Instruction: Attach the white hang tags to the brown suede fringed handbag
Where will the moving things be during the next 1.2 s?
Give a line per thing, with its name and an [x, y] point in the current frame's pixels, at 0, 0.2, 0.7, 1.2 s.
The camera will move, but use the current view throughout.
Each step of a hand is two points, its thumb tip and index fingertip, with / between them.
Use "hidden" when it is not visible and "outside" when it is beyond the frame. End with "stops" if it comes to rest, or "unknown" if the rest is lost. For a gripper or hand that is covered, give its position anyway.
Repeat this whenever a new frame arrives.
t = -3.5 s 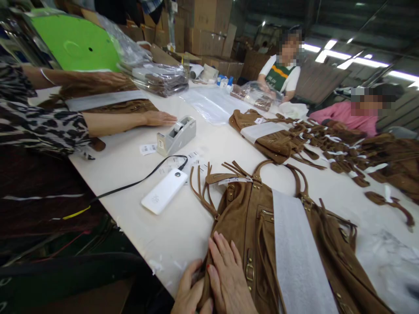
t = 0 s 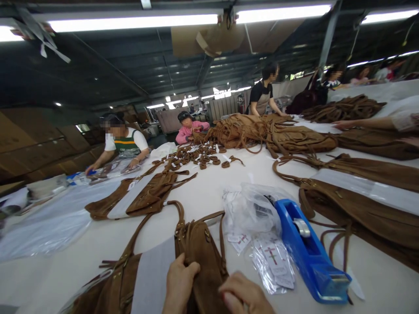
brown suede fringed handbag: [160, 279] [160, 270] [159, 265] [156, 269]
left hand: [196, 264]/[198, 260] [191, 257]/[193, 253] [197, 252]/[196, 247] [197, 253]/[197, 249]
right hand: [229, 284]/[219, 278] [219, 265]/[213, 245] [186, 260]/[181, 246] [188, 247]/[184, 234]

